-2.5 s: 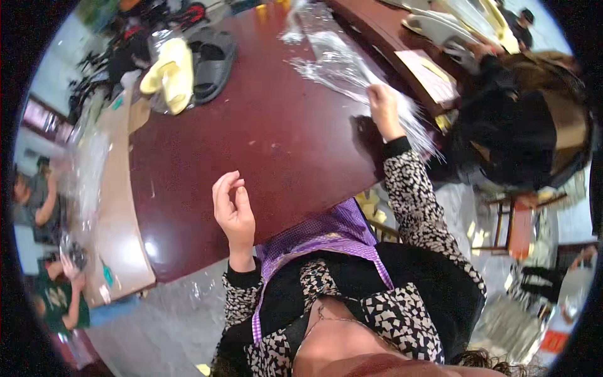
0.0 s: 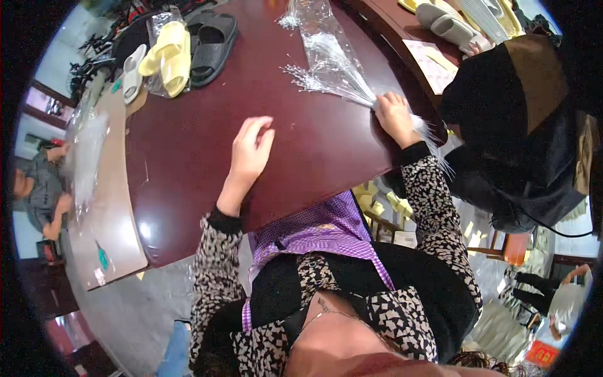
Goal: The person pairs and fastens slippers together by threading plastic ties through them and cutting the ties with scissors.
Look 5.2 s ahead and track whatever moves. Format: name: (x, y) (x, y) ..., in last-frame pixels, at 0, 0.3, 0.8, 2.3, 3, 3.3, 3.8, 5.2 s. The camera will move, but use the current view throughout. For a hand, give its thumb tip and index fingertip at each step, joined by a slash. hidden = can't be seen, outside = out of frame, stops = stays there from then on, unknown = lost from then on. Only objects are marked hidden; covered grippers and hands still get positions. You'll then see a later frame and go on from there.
bundle of plastic ties in a clear bag: (349, 77) (348, 80) (349, 79) (357, 78) (356, 80) (340, 70) (344, 64) (346, 66)
left hand: (271, 134)/(270, 123) (302, 81)/(298, 74) (315, 70)/(309, 64) (318, 71)/(312, 65) (317, 66)/(313, 63) (313, 70)/(310, 65) (263, 131)/(258, 120) (214, 182)/(206, 175)
right hand: (378, 108)/(383, 101) (352, 111)/(362, 89) (351, 103)/(349, 97) (368, 88)/(371, 88) (366, 90)/(365, 90) (364, 90)/(366, 89) (367, 88)/(368, 82) (374, 88)/(375, 82)

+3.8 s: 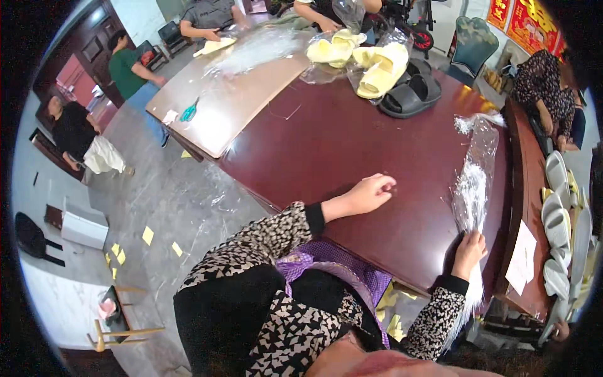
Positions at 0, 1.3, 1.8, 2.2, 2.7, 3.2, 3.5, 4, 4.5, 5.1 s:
bundle of plastic ties in a clear bag: (472, 203) (472, 205) (462, 197) (459, 206) (466, 230) (466, 225) (467, 223) (463, 218) (471, 208) (474, 193)
single plastic tie: hidden hidden hidden hidden hidden hidden hidden (456, 217) (413, 171) (314, 122)
left hand: (389, 195)/(393, 184) (320, 187)/(321, 177) (319, 184)/(320, 175) (320, 184)/(321, 175) (397, 207)/(401, 199) (451, 212)/(451, 212) (456, 209)/(455, 210) (457, 210)/(457, 212) (400, 152)/(401, 152) (271, 134)/(273, 133)
right hand: (470, 234)/(475, 230) (474, 238)/(478, 234) (497, 196)/(488, 197) (467, 199)/(457, 202) (472, 235)/(474, 235) (465, 232)/(467, 232) (465, 228)/(466, 229) (466, 228)/(466, 229) (460, 227)/(462, 226) (484, 234)/(484, 235)

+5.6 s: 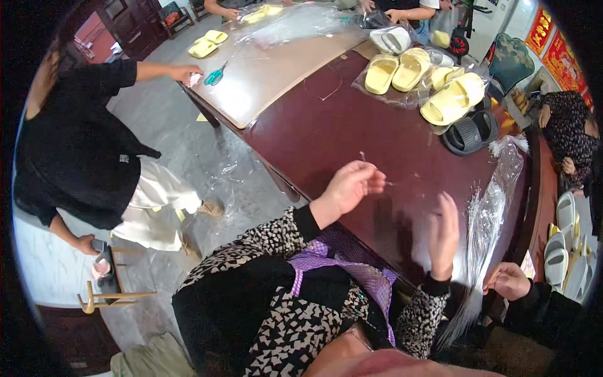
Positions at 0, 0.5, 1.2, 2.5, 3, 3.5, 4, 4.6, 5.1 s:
single plastic tie: (388, 184) (381, 189) (395, 186) (353, 136) hidden hidden hidden (309, 79) hidden
yellow slipper: hidden hidden hidden (223, 30) (223, 30) (223, 30) (224, 37) (221, 25) (319, 102)
yellow slipper: hidden hidden hidden (214, 41) (214, 41) (216, 49) (217, 56) (226, 55) (309, 143)
left hand: (368, 167)/(374, 167) (359, 163)/(362, 165) (342, 150)/(344, 150) (292, 108)/(292, 105) (221, 50)/(219, 51) (221, 39)/(217, 37) (226, 40)/(225, 38) (224, 36)/(220, 36) (319, 107)/(321, 110)
right hand: (436, 216)/(443, 196) (400, 203)/(400, 198) (410, 201)/(410, 198) (375, 146)/(372, 145) (317, 77)/(317, 77) (318, 87)/(318, 86) unknown

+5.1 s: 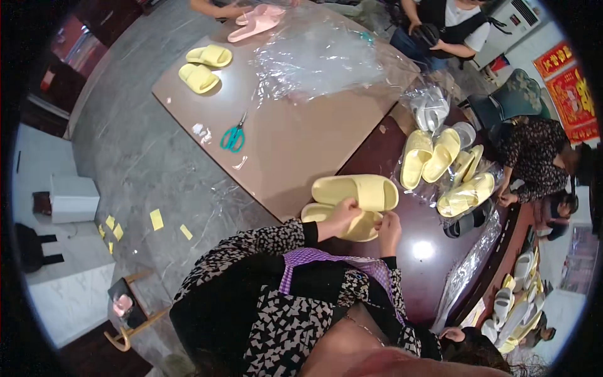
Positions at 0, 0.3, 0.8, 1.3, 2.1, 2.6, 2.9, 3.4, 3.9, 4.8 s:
single plastic tie: hidden hidden hidden hidden (387, 185) (404, 266) (396, 259) hidden hidden hidden
yellow slipper: (356, 191) (361, 212) (368, 215) (368, 215) (368, 215) (368, 215) (368, 215) (390, 243) (495, 310) (496, 302)
yellow slipper: (341, 223) (353, 242) (348, 244) (348, 244) (348, 244) (351, 237) (348, 241) (407, 278) (481, 308) (485, 312)
yellow slipper: (199, 78) (199, 78) (199, 78) (194, 81) (229, 78) (352, 189) (358, 221) (363, 225) (364, 234) (388, 243)
yellow slipper: (209, 56) (209, 56) (209, 56) (209, 56) (275, 103) (375, 177) (357, 184) (351, 177) stops
left hand: (361, 209)/(359, 206) (374, 234)/(376, 233) (225, 86)/(222, 85) (222, 70)/(221, 64) (302, 94)/(308, 83) (332, 185)/(336, 172) (352, 209)/(352, 204) (356, 217)/(359, 212) (368, 242)/(372, 234) outside/(448, 359)
right hand: (386, 216)/(386, 212) (390, 227)/(390, 221) (342, 165)/(341, 162) (315, 158)/(316, 154) (372, 179)/(371, 179) (381, 245)/(382, 244) (369, 241)/(365, 243) (429, 273)/(429, 271) (495, 324)/(499, 321) unknown

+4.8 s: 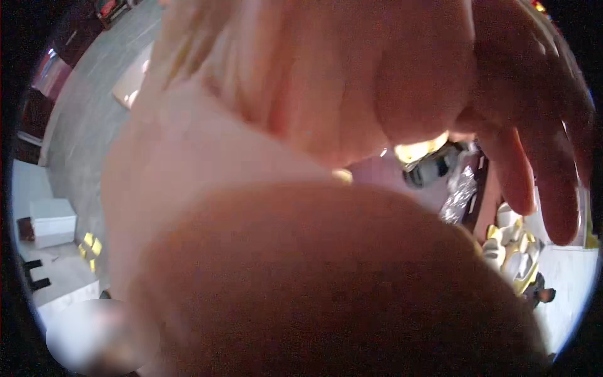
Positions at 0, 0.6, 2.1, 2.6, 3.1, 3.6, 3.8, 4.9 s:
single plastic tie: hidden (329, 194) (363, 220) (339, 202) (334, 211) (279, 164) (279, 160) (303, 158)
yellow slipper: (486, 246) (481, 223) (481, 223) (481, 223) hidden hidden hidden hidden
yellow slipper: (341, 193) (361, 195) (361, 195) (361, 195) (361, 195) (361, 195) (361, 195) (349, 193)
yellow slipper: (300, 139) (300, 139) (316, 166) (328, 175) stops
left hand: (278, 353)/(361, 290) (316, 30)/(359, 2) (319, 181)/(316, 176) (328, 198)/(329, 196) (315, 178)/(318, 183) (285, 166)/(284, 170) (282, 165)/(282, 169) (305, 176)/(305, 179)

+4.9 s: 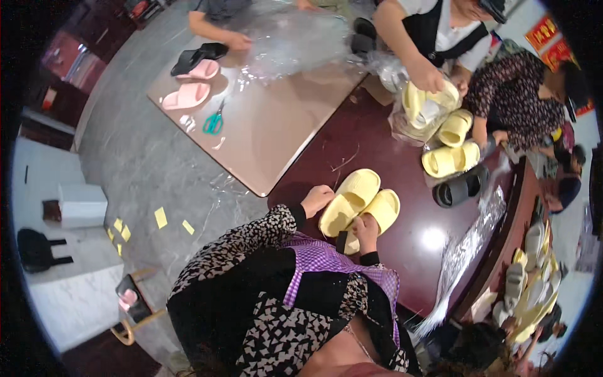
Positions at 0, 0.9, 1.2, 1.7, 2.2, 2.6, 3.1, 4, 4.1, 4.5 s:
single plastic tie: (334, 177) (326, 179) (323, 180) (330, 195) (351, 206) (333, 208) (309, 186) hidden hidden hidden
yellow slipper: (371, 221) (396, 224) (441, 259) (503, 305) (488, 307) hidden hidden hidden hidden hidden
yellow slipper: (350, 202) (372, 216) (427, 252) (505, 280) (490, 281) (490, 281) hidden hidden hidden hidden
left hand: (334, 195)/(334, 198) (328, 201)/(329, 204) (320, 197)/(320, 199) (331, 204)/(330, 205) (351, 216)/(345, 221) (332, 206)/(331, 207) (303, 185)/(301, 186) (229, 128)/(224, 126) (212, 121)/(206, 119) (196, 97)/(187, 99)
right hand: (358, 218)/(357, 219) (370, 218)/(371, 224) (412, 237)/(411, 240) (484, 263)/(483, 263) (354, 211)/(349, 209) (384, 207)/(378, 206) (382, 210)/(377, 211) (364, 220)/(362, 221) (367, 224)/(365, 224) (383, 252)/(381, 253)

